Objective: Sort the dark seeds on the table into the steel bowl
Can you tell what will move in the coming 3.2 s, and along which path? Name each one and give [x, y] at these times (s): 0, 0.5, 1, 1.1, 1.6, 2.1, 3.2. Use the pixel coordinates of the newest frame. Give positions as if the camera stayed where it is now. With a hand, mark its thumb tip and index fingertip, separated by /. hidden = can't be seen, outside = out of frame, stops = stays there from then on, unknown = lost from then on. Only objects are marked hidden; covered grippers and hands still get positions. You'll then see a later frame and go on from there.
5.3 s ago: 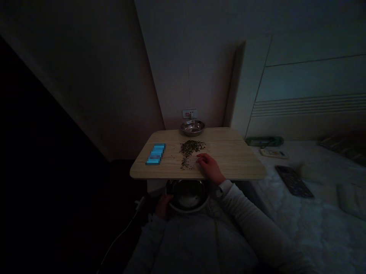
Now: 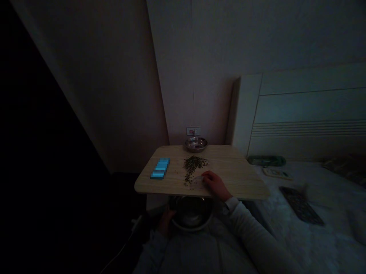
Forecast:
clear plastic scraper: [198, 182] [195, 186] [200, 177] [203, 176] [202, 177] [203, 178] [199, 183]
right hand: [204, 179]/[201, 178] [202, 182]/[199, 180] [208, 174]/[205, 173] [210, 173]/[208, 171] [210, 175]/[207, 173] [210, 175]/[207, 174] [206, 180]/[203, 178]

